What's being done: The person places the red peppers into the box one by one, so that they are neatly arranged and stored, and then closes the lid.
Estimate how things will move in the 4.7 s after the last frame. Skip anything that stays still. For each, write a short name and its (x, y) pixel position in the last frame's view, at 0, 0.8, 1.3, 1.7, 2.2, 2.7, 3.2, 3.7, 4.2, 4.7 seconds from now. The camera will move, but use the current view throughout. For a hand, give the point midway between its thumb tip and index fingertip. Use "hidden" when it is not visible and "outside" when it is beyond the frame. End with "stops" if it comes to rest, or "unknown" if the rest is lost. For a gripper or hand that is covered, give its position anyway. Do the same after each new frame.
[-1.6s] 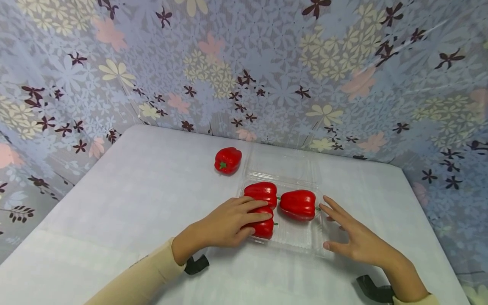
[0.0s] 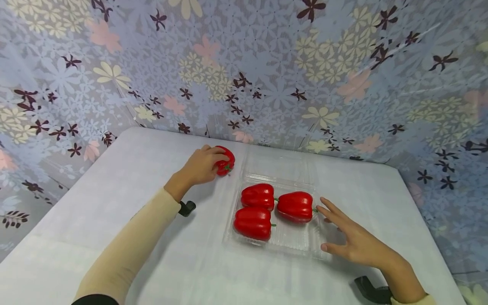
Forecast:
red bell pepper: (222, 161) (214, 159) (213, 160) (214, 160) (213, 161) (218, 166) (241, 169) (275, 202) (287, 215) (296, 227)
left hand: (228, 164) (223, 156) (222, 157) (222, 157) (222, 157) (226, 160) (250, 165) (287, 201) (297, 217) (309, 230)

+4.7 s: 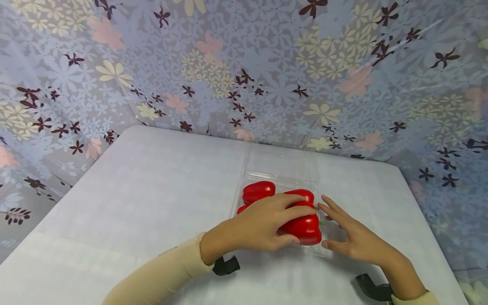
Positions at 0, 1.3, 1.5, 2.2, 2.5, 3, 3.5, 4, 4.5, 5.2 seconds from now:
left hand: (312, 226) (310, 233) (308, 233) (308, 233) (307, 233) (294, 211) (242, 161) (245, 159) (249, 160) (250, 159)

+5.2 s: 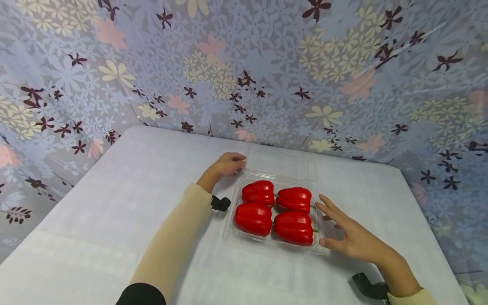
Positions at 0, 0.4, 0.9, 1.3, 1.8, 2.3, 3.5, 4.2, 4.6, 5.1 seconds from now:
clear plastic box with hinged lid: (276, 198) (277, 195) (276, 191) (276, 189) (276, 187) (277, 188) (279, 188) (280, 188) (279, 189) (281, 185)
left hand: (252, 160) (253, 151) (254, 139) (254, 126) (255, 121) (253, 124) (254, 128) (254, 131) (254, 133) (252, 134)
right hand: (319, 219) (320, 220) (319, 219) (318, 218) (317, 218) (317, 216) (339, 150) (341, 149) stops

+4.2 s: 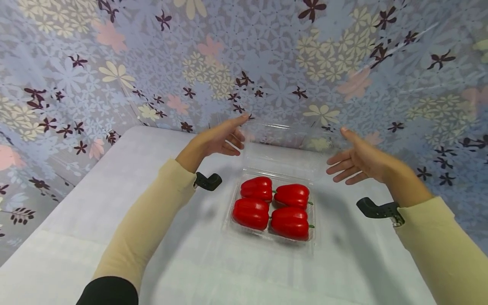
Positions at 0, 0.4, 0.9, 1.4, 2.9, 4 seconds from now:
clear plastic box with hinged lid: (278, 186) (278, 187) (279, 184) (278, 183) (278, 196) (275, 198)
left hand: (253, 130) (252, 132) (251, 133) (250, 135) (245, 174) (240, 194)
right hand: (337, 147) (338, 148) (338, 145) (336, 147) (334, 187) (322, 204)

